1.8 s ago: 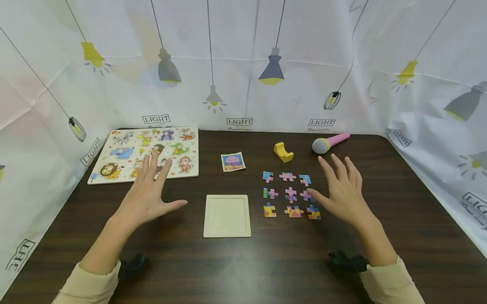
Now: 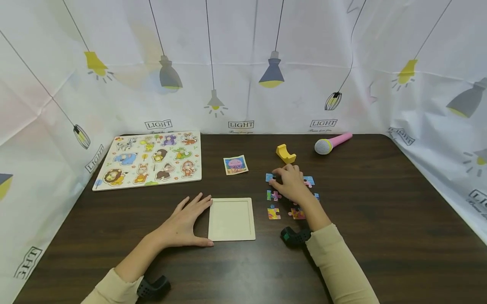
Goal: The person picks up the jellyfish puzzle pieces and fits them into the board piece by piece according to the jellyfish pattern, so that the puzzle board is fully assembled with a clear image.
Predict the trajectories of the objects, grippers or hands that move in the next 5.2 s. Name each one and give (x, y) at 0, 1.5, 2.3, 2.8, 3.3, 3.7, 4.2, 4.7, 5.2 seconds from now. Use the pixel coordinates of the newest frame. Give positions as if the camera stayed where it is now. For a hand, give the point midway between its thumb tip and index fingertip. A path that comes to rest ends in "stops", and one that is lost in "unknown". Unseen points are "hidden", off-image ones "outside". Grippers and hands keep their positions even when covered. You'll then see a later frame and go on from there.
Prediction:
blue and pink corner puzzle piece: (270, 177) (260, 178) (235, 194) (222, 201) (218, 207) stops
right hand: (279, 177) (271, 175) (245, 189) (235, 196) (230, 201) (229, 203) (227, 204) (230, 201) (244, 190)

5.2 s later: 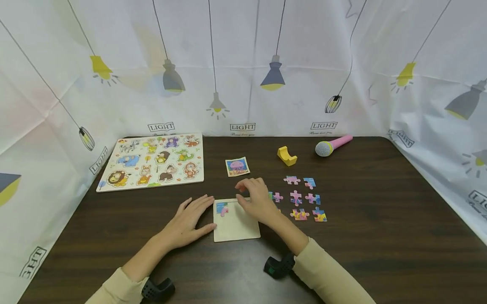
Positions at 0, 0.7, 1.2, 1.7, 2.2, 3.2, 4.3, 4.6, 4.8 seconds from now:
right hand: (246, 191) (286, 173) (301, 177) (308, 180) (314, 180) (314, 179) (298, 179) stops

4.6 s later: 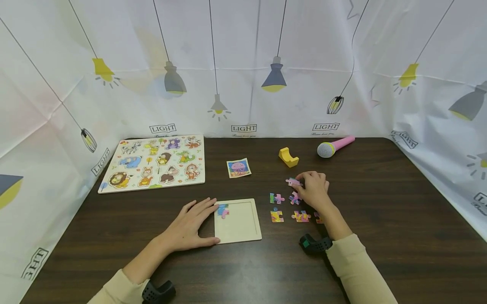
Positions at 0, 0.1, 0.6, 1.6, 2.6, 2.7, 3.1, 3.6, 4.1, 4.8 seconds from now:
pink puzzle piece with jellyfish eyes: (293, 182) (294, 181) (293, 179) (252, 193) (233, 207) stops
right hand: (302, 181) (302, 180) (301, 177) (262, 190) (244, 202) (244, 203) (243, 205) stops

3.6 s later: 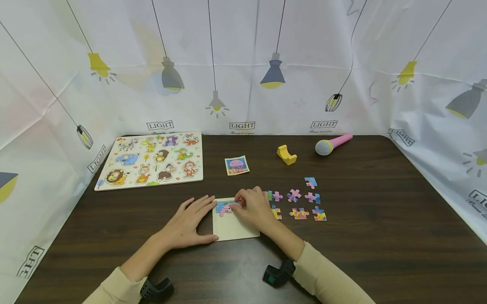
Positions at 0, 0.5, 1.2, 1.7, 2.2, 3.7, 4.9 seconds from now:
right hand: (241, 203) (241, 203) (240, 205) (240, 204) (244, 202) (318, 176) (318, 180)

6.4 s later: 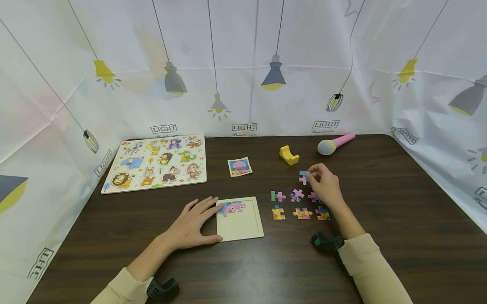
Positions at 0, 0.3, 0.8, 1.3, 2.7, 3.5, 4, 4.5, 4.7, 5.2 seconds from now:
blue corner puzzle piece with pink tab: (304, 177) (291, 178) (268, 187) (253, 200) (248, 204) stops
right hand: (314, 172) (301, 173) (279, 182) (263, 194) (256, 201) (257, 197) (273, 191) (285, 189) (287, 191) (287, 194)

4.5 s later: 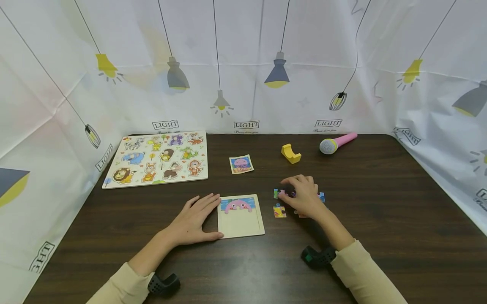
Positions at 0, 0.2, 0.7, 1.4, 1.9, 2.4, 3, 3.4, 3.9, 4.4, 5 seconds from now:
green and pink edge puzzle piece: (280, 193) (280, 193) (280, 194) (280, 193) (275, 194) (263, 195) (238, 204) (229, 211) (227, 214) stops
right hand: (287, 188) (288, 190) (288, 192) (288, 192) (284, 191) (274, 191) (250, 198) (240, 204) (239, 208) stops

